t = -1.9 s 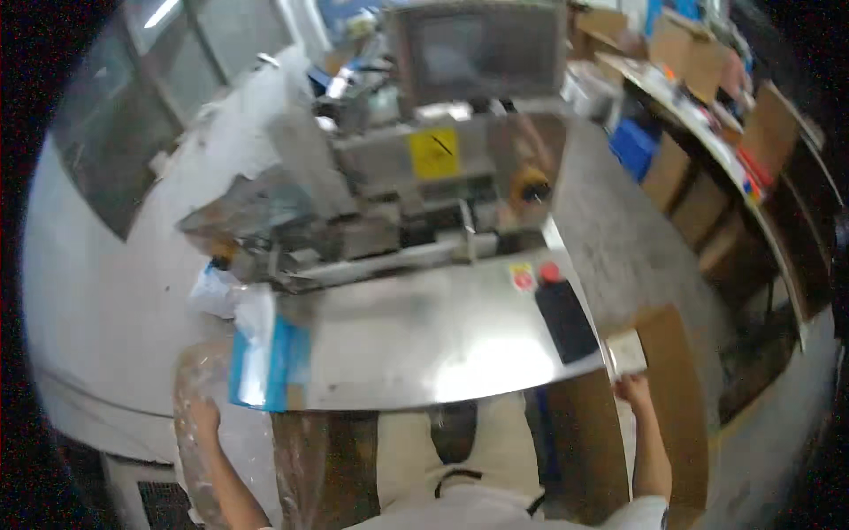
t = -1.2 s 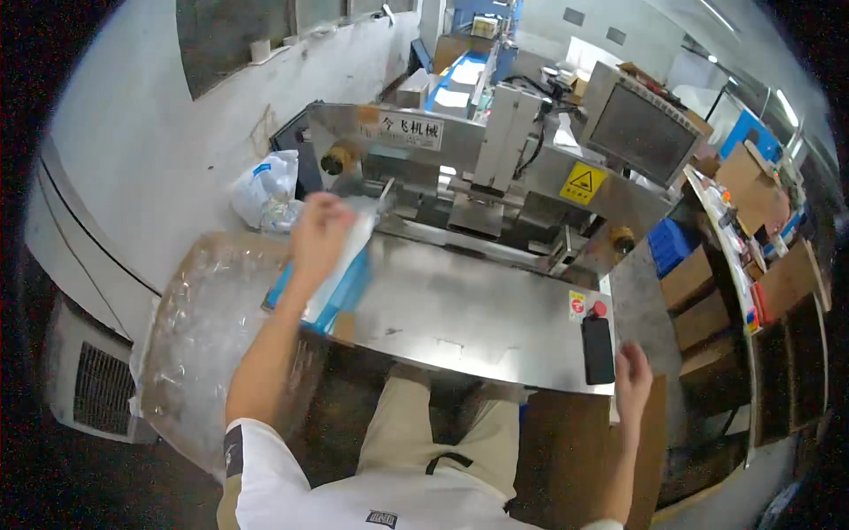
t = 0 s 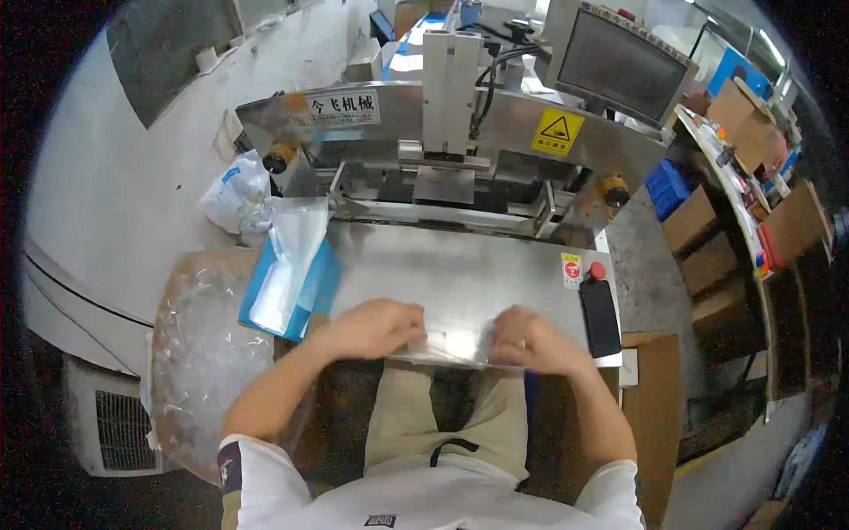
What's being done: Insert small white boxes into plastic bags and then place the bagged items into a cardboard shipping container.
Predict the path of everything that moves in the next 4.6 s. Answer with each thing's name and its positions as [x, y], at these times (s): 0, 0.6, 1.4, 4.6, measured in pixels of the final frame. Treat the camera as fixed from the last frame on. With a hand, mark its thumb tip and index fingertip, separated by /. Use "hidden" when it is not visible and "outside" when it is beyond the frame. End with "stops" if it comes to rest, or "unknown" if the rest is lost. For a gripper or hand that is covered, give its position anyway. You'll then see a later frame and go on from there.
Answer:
clear plastic bag: [454, 344] [430, 210] [437, 227] hidden
left hand: [427, 333]/[421, 330] [434, 191]/[431, 186] [461, 317]/[437, 283] [212, 321]/[203, 298]
right hand: [502, 352]/[503, 347] [468, 203]/[470, 197] [464, 203]/[466, 184] [616, 429]/[618, 427]

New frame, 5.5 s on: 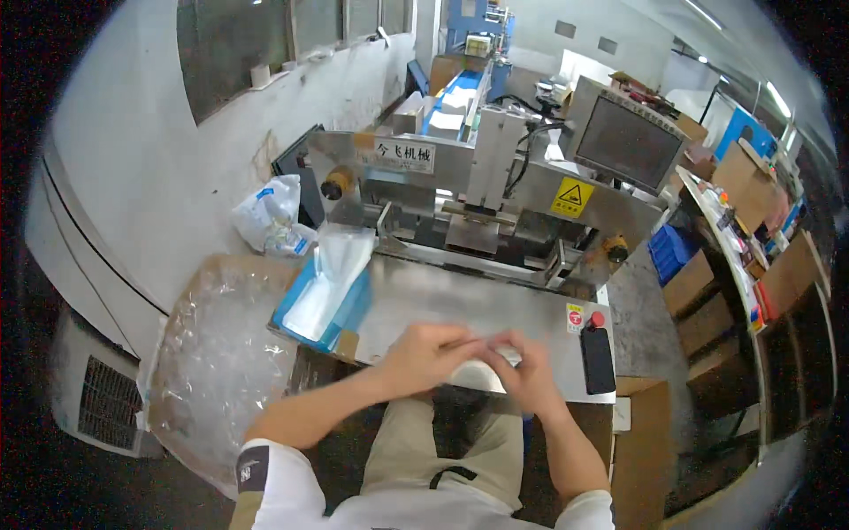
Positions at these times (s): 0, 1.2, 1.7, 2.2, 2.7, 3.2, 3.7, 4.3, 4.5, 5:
clear plastic bag: [480, 364] [488, 388] [477, 376] [464, 284] [469, 257] [464, 267] [462, 278] [463, 281] [464, 282] [469, 284]
left hand: [475, 356]/[477, 346] [480, 395]/[489, 380] [466, 378]/[461, 377] [451, 263]/[448, 268] [471, 294]/[464, 272] [470, 337]/[456, 313] [452, 321]/[427, 291] [441, 305]/[416, 287] [442, 275]/[421, 277] [468, 275]/[452, 279]
right hand: [497, 355]/[506, 329] [496, 391]/[502, 386] [494, 397]/[497, 390] [500, 278]/[501, 279] [482, 260]/[485, 242] [485, 256]/[487, 240] [490, 242]/[493, 235] [508, 289]/[516, 273] [496, 297]/[504, 287] [495, 288]/[508, 283]

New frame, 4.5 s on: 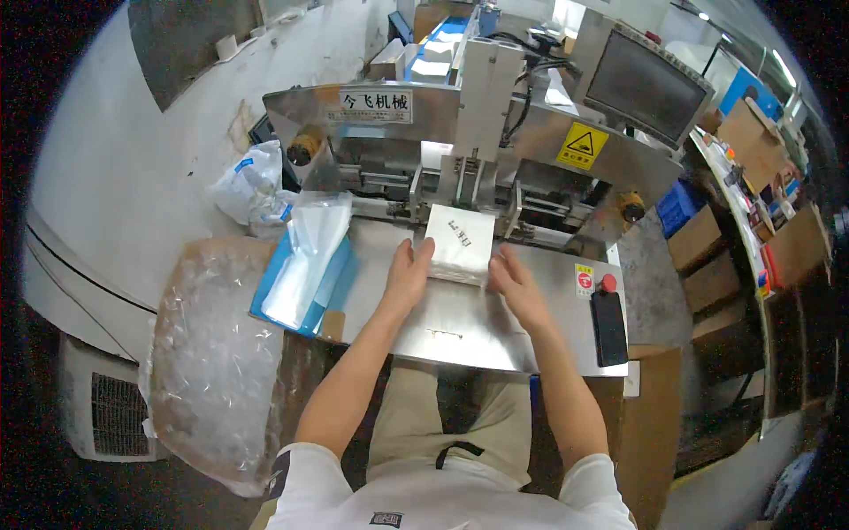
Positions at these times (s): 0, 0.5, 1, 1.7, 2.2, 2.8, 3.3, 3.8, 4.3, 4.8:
clear plastic bag: [459, 246] [465, 249] [571, 334] [612, 417] hidden hidden [640, 444] [640, 444] hidden hidden
clear plastic bag: hidden hidden hidden hidden hidden [323, 196] [479, 408] [496, 387] [479, 297] [469, 347]
small white box: [459, 242] [464, 244] [564, 335] [607, 417] hidden hidden [628, 417] stops
left hand: [433, 241]/[412, 242] [464, 237]/[447, 242] [452, 205]/[454, 216] [255, 229]/[256, 219] [287, 245]/[275, 228] [324, 189]/[313, 184] [468, 369]/[468, 338] [480, 370]/[490, 343] [446, 288]/[438, 288] [401, 363]/[414, 357]
right hand: [497, 263]/[505, 248] [495, 252]/[510, 243] [585, 343]/[594, 309] [618, 430]/[607, 429] [641, 439]/[644, 434] [652, 367]/[659, 356] [506, 366]/[504, 365] [502, 370]/[509, 364] [513, 308]/[513, 307] [522, 351]/[519, 351]

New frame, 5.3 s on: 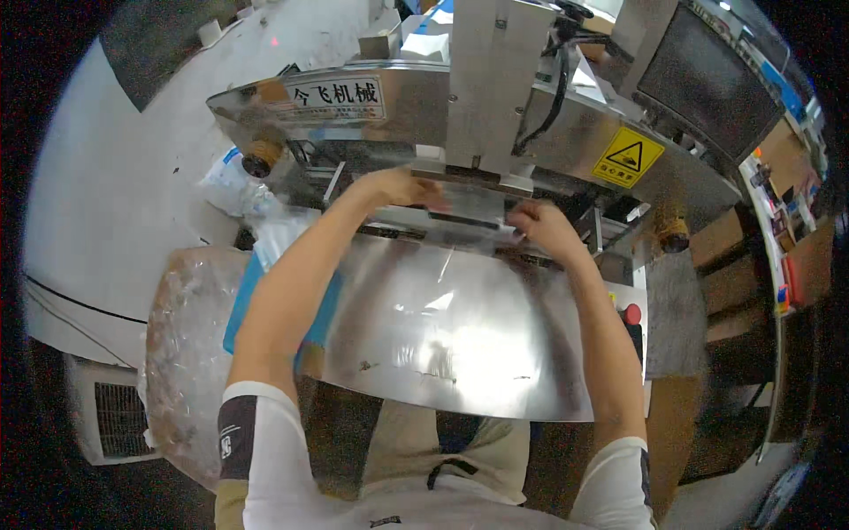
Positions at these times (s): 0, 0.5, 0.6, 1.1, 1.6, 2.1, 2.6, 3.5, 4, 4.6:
clear plastic bag: [467, 238] [445, 256] [445, 256] [446, 241] [454, 255] [454, 274] [456, 270] [652, 443] hidden hidden
small white box: hidden hidden hidden hidden hidden [454, 268] [456, 266] [653, 443] hidden hidden
left hand: [445, 212]/[438, 200] [475, 351]/[454, 307] [477, 354]/[455, 308] [473, 352]/[450, 309] [444, 331]/[399, 293] [422, 294]/[393, 270] [445, 254]/[422, 255] [392, 200]/[397, 197] [200, 302]/[196, 291] [261, 210]/[262, 201]
right hand: [514, 221]/[514, 224] [483, 229]/[489, 204] [483, 225]/[488, 200] [485, 212]/[490, 185] [486, 208]/[494, 186] [502, 273]/[509, 253] [482, 282]/[499, 259] [661, 455]/[661, 451] [591, 493]/[595, 489] [651, 419]/[662, 402]

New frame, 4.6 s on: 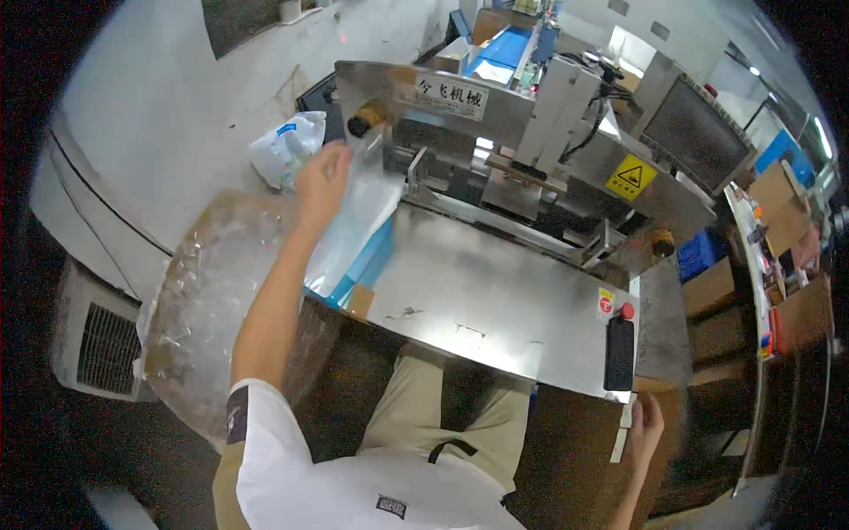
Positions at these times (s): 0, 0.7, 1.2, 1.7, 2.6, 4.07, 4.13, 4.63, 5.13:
clear plastic bag: [363, 179] [484, 388] [506, 394] [496, 329] [485, 230] [487, 243] [487, 243] [488, 248] [527, 312]
small white box: hidden hidden hidden hidden hidden [487, 244] [487, 244] [488, 245] [527, 312]
left hand: [353, 163]/[352, 158] [474, 378]/[463, 379] [493, 393]/[506, 372] [467, 309]/[458, 310] [496, 298]/[483, 267] [465, 300]/[436, 266] [466, 289]/[437, 257] [477, 228]/[458, 235] [510, 335]/[521, 298]
right hand: [636, 405]/[646, 393] [518, 377]/[527, 376] [506, 395]/[516, 388] [531, 333]/[529, 330] [510, 230]/[517, 212] [534, 224]/[541, 211] [539, 242]/[545, 230] [514, 256]/[520, 253] [578, 289]/[537, 297]

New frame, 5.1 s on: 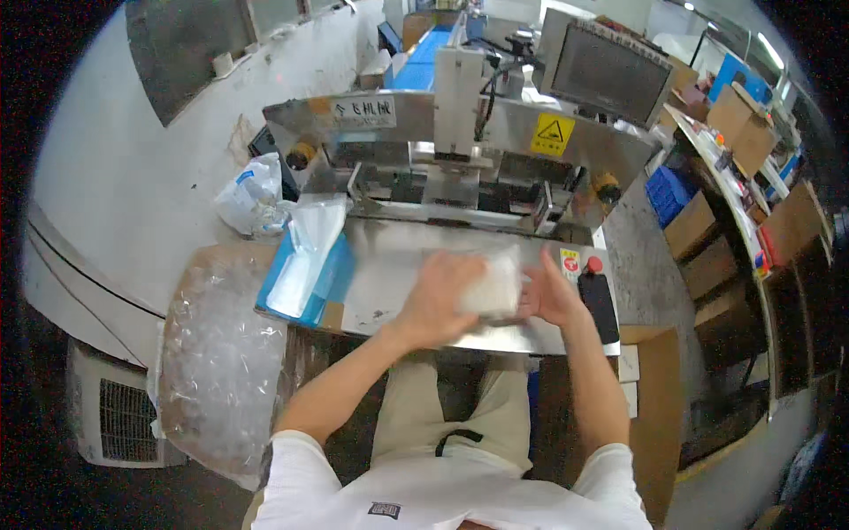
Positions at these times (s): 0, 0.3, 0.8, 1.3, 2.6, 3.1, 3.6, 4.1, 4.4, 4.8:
clear plastic bag: [491, 285] [604, 320] [617, 446] hidden hidden hidden hidden hidden hidden hidden
clear plastic bag: hidden hidden hidden hidden [451, 355] [477, 340] [451, 248] [459, 216] [448, 229] [450, 223]
small white box: [491, 285] [604, 320] [617, 446] hidden hidden hidden hidden hidden hidden hidden
left hand: [480, 310]/[480, 272] [431, 238]/[425, 227] [399, 206]/[399, 202] [237, 280]/[233, 259] [446, 350]/[441, 353] [465, 346]/[465, 330] [432, 228]/[424, 232] [454, 227]/[451, 222] [467, 304]/[443, 270] [467, 306]/[445, 272]
right hand: [540, 253]/[506, 272] [621, 339]/[631, 320] [625, 455]/[630, 455] [632, 443]/[630, 451] [497, 322]/[500, 317] [502, 345]/[504, 338] [484, 240]/[489, 243] [473, 219]/[477, 197] [467, 217]/[469, 196] [470, 208]/[473, 188]

